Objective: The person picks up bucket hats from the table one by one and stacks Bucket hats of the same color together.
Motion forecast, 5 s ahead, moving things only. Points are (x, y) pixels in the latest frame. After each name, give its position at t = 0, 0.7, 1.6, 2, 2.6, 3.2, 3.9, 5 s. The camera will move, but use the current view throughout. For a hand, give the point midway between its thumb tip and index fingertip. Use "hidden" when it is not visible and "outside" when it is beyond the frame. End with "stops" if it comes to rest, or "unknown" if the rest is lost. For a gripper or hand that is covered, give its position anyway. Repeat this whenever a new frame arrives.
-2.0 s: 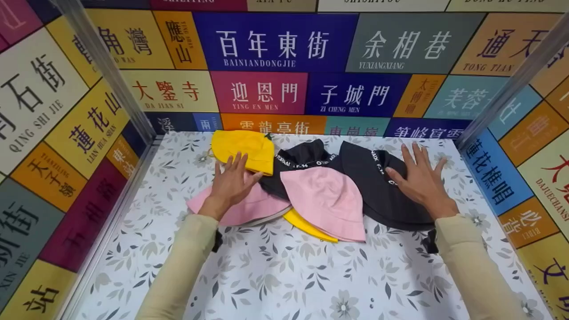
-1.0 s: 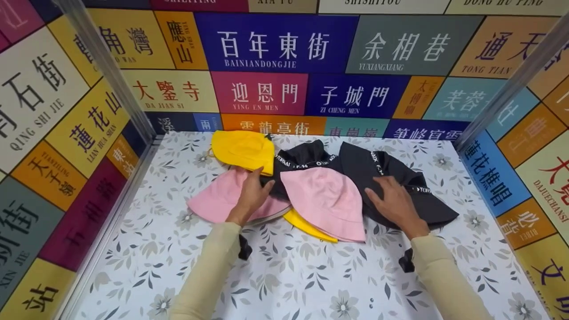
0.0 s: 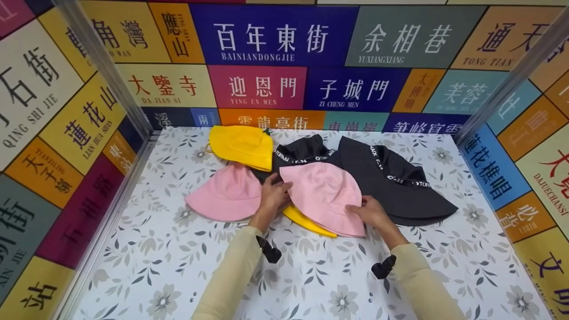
light pink bucket hat: (324, 196) (322, 195) (328, 192) (325, 196) (325, 209) (325, 217) stops
left hand: (289, 174) (296, 180) (290, 185) (286, 196) (282, 208) (279, 216) (274, 215) (220, 179)
right hand: (360, 199) (358, 206) (374, 196) (372, 196) (371, 203) (370, 211) stops

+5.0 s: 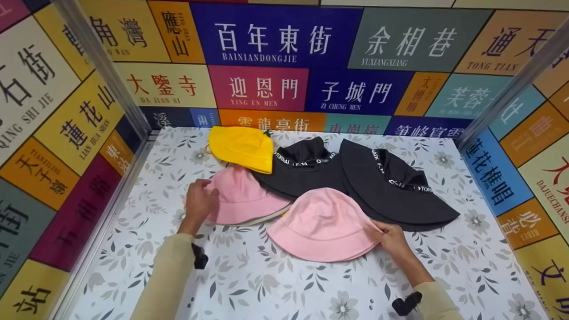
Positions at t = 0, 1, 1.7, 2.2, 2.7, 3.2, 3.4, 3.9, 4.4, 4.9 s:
pink bucket hat with cream lining: (238, 196) (240, 198) (239, 203) (237, 201) (239, 196) (239, 191) (243, 188) (271, 189) (312, 203) (351, 212)
left hand: (219, 181) (219, 187) (214, 188) (213, 185) (220, 172) (230, 161) (232, 159) (259, 157) (308, 169) (348, 178)

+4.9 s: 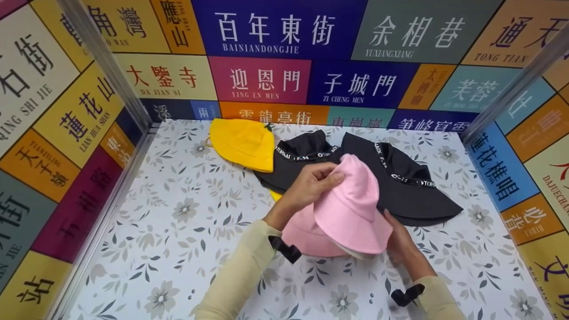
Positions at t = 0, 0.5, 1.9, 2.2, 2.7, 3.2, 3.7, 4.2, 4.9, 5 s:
pink bucket hat with cream lining: (352, 206) (337, 218) (321, 224) (322, 225) (323, 224) (324, 225) (324, 224) (324, 225) (323, 218) (324, 218)
left hand: (350, 172) (330, 186) (291, 205) (292, 205) (293, 206) (296, 222) (293, 217) (292, 214) (289, 208) (293, 210)
right hand: (382, 208) (373, 214) (371, 223) (371, 226) (375, 225) (376, 223) (375, 218) stops

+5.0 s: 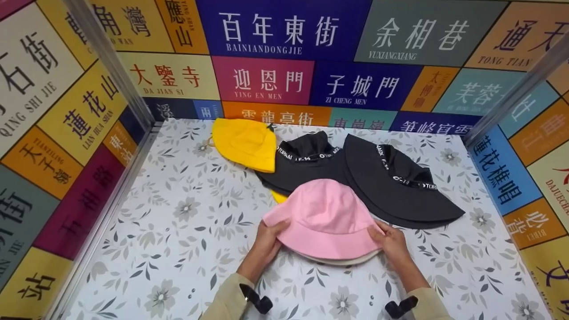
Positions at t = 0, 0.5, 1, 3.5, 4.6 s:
pink bucket hat with cream lining: (325, 220) (323, 222) (317, 220) (165, 199) (167, 203)
left hand: (294, 211) (293, 220) (285, 218) (142, 213) (135, 229)
right hand: (375, 218) (373, 220) (366, 221) (452, 192) (451, 207)

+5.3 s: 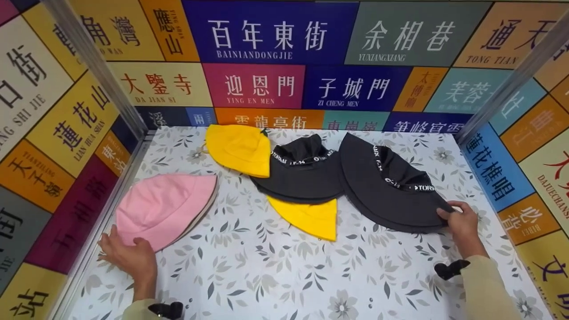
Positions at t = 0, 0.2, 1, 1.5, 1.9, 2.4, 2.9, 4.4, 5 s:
black bucket hat with white lettering: (394, 185) (393, 183) (395, 174) (385, 172) (367, 179) (340, 193) (326, 199) (303, 215) (296, 227)
left hand: (131, 228) (141, 225) (209, 204) (232, 199) (254, 189) (270, 176) (276, 178) (253, 200) (246, 208)
right hand: (444, 201) (446, 194) (448, 174) (442, 170) (429, 172) (407, 183) (395, 187) (368, 198) (357, 206)

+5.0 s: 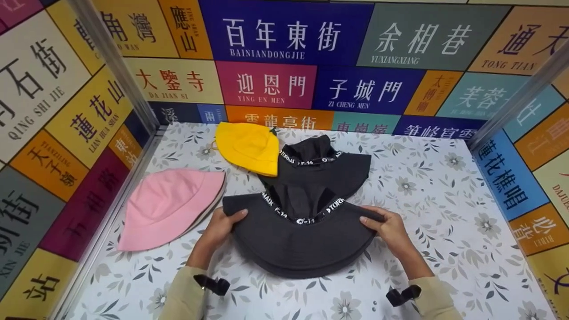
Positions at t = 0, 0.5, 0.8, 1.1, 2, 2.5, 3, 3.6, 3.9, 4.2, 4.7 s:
black bucket hat with white lettering: (301, 227) (292, 239) (290, 240) stops
left hand: (253, 205) (245, 210) (243, 214) (243, 215) (243, 215) (243, 216) stops
right hand: (364, 208) (356, 219) (358, 219) (361, 215) (379, 185) (382, 174) (375, 169) (368, 173) (366, 176) (367, 175) (364, 168)

